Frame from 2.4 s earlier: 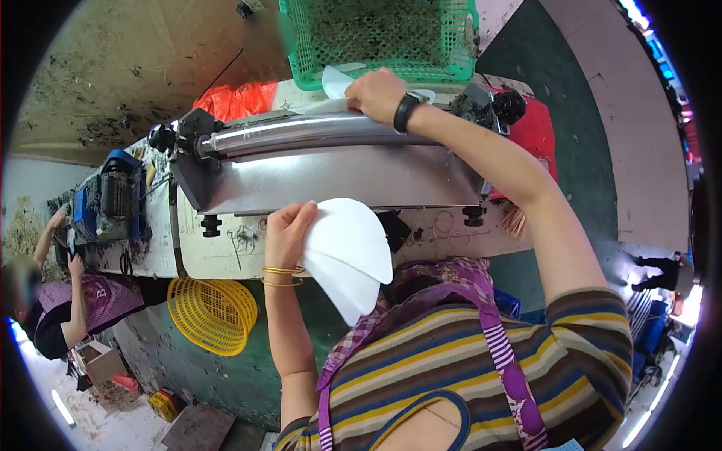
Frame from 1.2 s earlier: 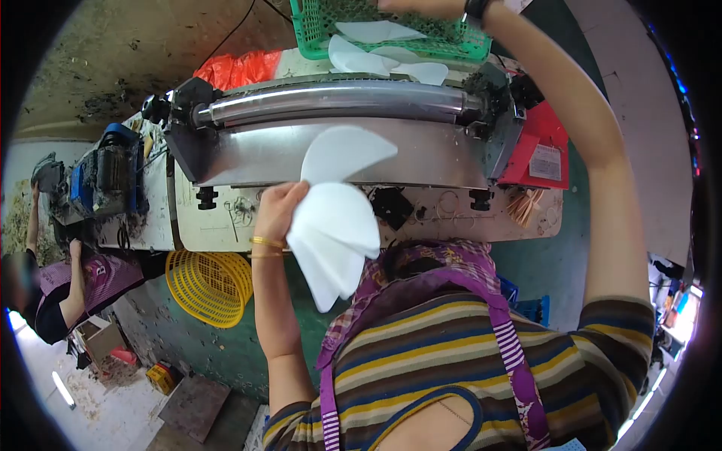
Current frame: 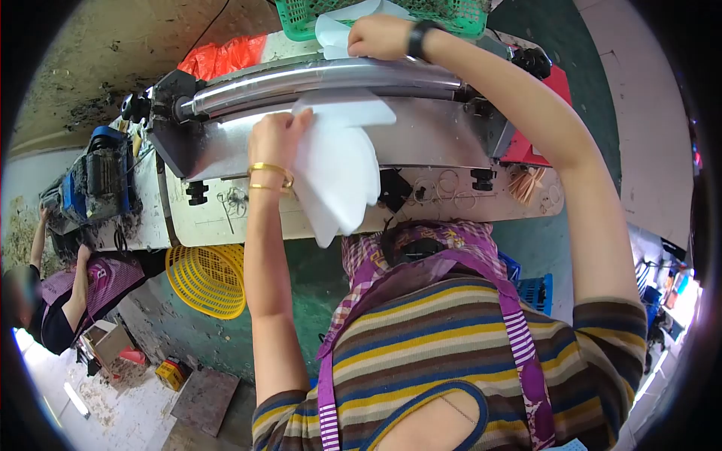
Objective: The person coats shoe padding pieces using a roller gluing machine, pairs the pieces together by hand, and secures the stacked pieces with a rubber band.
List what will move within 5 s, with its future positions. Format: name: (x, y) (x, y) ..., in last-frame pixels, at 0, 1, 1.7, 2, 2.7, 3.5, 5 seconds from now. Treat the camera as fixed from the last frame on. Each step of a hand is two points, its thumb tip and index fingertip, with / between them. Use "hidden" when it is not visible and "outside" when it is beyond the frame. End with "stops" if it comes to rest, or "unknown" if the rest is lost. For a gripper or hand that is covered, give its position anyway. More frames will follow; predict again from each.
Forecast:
stack of white padding pieces: (337, 178) (325, 165) (323, 176) (320, 177) (326, 165) (354, 238) (396, 248)
white half-moon padding piece: (347, 109) (324, 54) (341, 50) (335, 42) hidden hidden hidden
left hand: (309, 119)/(289, 140) (294, 116)/(278, 135) (288, 151)/(283, 147) (288, 154)/(284, 150) (289, 134)/(282, 144) (328, 201)/(330, 204) (377, 250)/(372, 224)
right hand: (352, 50)/(355, 48) (327, 57)/(336, 51) (335, 58)/(339, 30) (355, 48)/(354, 40) (356, 3)/outside (378, 125)/(383, 122) (404, 245)/(388, 216)

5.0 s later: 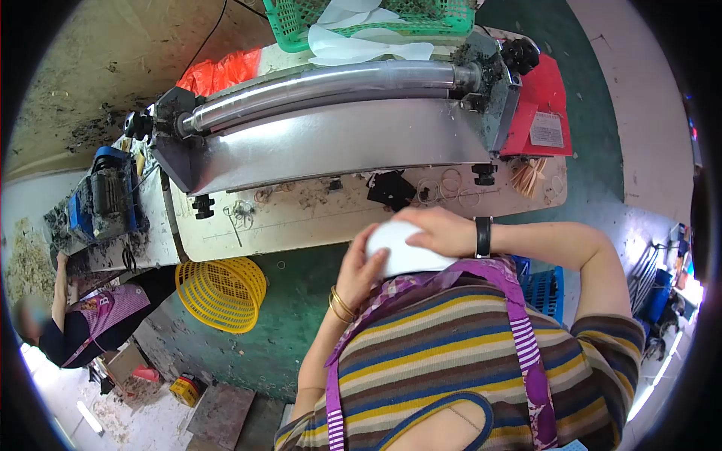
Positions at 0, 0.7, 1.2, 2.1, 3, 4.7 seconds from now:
stack of white padding pieces: (403, 248) (344, 173) (315, 185) (309, 188) (310, 186) (314, 211)
white half-moon padding piece: hidden (346, 114) (334, 141) (345, 109) hidden hidden
white half-moon padding piece: hidden hidden hidden (318, 140) (324, 126) outside
left hand: (384, 251)/(377, 226) (311, 127)/(294, 148) (277, 164)/(273, 163) (272, 151)/(264, 166) (277, 136)/(264, 157) (272, 162)/(278, 184)
right hand: (410, 244)/(392, 216) (350, 52)/(357, 48) (373, 148)/(376, 147) (367, 117)/(372, 113) (340, 53)/(341, 31) (294, 2)/(294, 12)

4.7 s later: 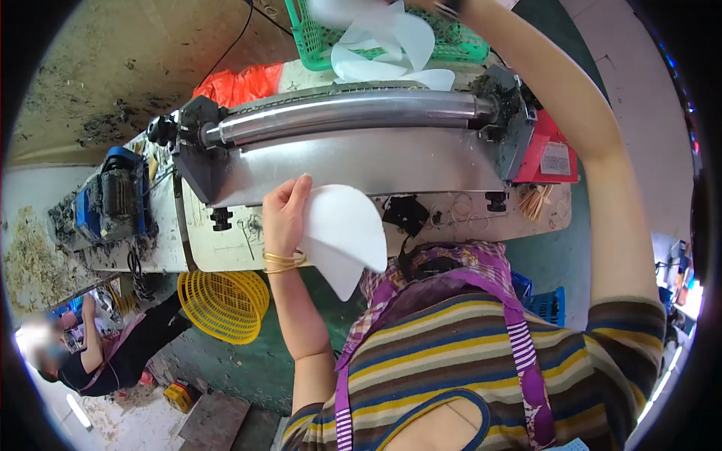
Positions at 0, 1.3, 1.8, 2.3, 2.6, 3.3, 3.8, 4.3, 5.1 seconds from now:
stack of white padding pieces: (342, 235) (323, 208) (324, 199) (329, 203) (333, 201) (342, 199) (337, 239) (326, 244) (356, 215)
white half-moon padding piece: hidden (352, 154) (318, 93) hidden hidden hidden hidden hidden hidden
white half-moon padding piece: hidden hidden hidden (346, 133) (342, 87) hidden hidden hidden hidden
white half-moon padding piece: hidden hidden hidden hidden hidden (353, 142) (326, 164) (329, 162) (365, 89)
left hand: (304, 184)/(307, 205) (288, 190)/(285, 186) (296, 157)/(283, 167) (290, 186)/(289, 180) (295, 182)/(295, 177) (306, 141)/(295, 163) (312, 171)/(324, 186) (305, 174)/(312, 192) (307, 175)/(327, 187)
right hand: (343, 28)/(341, 38) (387, 166)/(392, 166) (328, 94)/(334, 89) (369, 134)/(374, 127) (357, 103)/(354, 81) (357, 83)/(354, 78) (365, 162)/(369, 160) (369, 124)/(374, 110) (384, 142)/(384, 133)

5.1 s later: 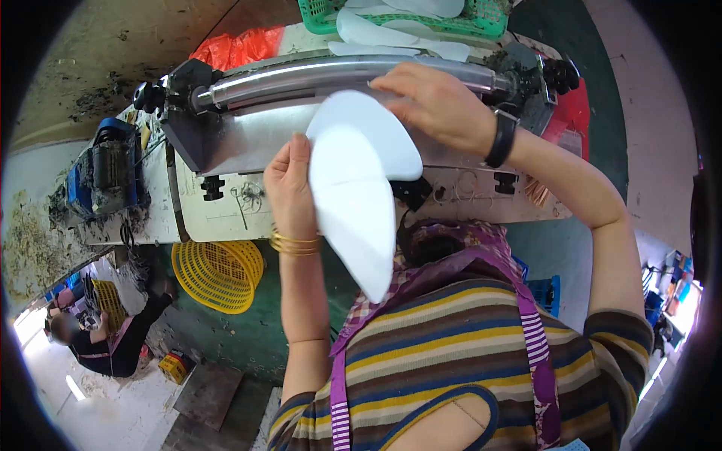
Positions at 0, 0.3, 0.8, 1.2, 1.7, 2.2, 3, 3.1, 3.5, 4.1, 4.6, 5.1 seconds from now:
stack of white padding pieces: (357, 186) (414, 248) (405, 261) (377, 191) (349, 173) (341, 171) (329, 189) (342, 157) (336, 196) (342, 154) (332, 203) (341, 158)
white half-moon padding piece: hidden hidden hidden (378, 133) (346, 50) hidden hidden hidden hidden hidden hidden hidden
white half-moon padding piece: hidden hidden hidden hidden hidden (349, 112) (371, 105) hidden hidden hidden hidden hidden
white half-moon padding piece: hidden hidden hidden hidden hidden hidden (327, 124) (327, 108) (301, 76) hidden hidden hidden
white half-moon padding piece: hidden hidden hidden hidden hidden hidden hidden hidden hidden (338, 108) (336, 129) (327, 54)
left hand: (303, 141)/(325, 154) (374, 224)/(378, 220) (390, 260)/(389, 238) (343, 149)/(329, 158) (317, 157)/(315, 152) (308, 107)/(290, 134) (292, 123)/(279, 149) (297, 104)/(283, 131) (299, 178)/(296, 174) (290, 111)/(282, 134) (281, 176)/(283, 182) (298, 137)/(295, 152)
right hand: (392, 108)/(391, 98) (410, 231)/(392, 195) (419, 254)/(393, 229) (389, 90)/(375, 64) (367, 63)/(373, 60) (362, 65)/(364, 57) (384, 96)/(385, 88) (345, 55)/(346, 47) (338, 82)/(342, 76) (339, 48)/(346, 46) (376, 134)/(375, 134) (329, 56)/(333, 49)

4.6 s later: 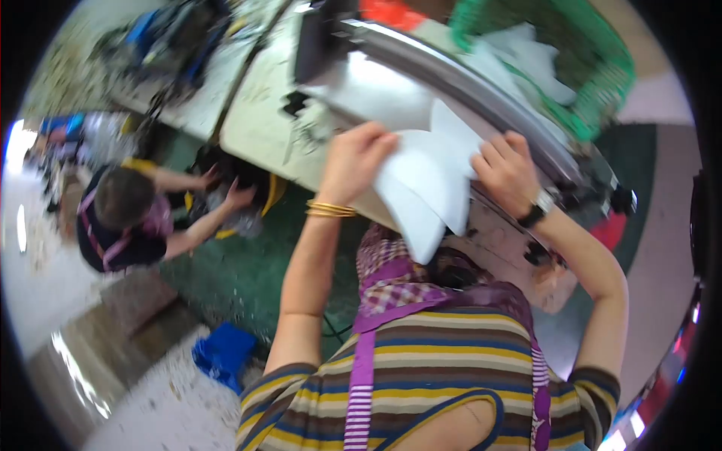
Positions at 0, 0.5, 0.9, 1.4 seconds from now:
stack of white padding pieces: (421, 189) (445, 158) (440, 174) (435, 169)
white half-moon padding piece: (456, 133) (474, 70) (477, 71) (506, 76)
left hand: (394, 139)/(386, 145) (426, 118)/(409, 127) (412, 146)/(410, 145) (408, 142)/(406, 142)
right hand: (487, 159)/(488, 160) (477, 73)/(476, 69) (475, 73)/(477, 56) (507, 45)/(507, 44)

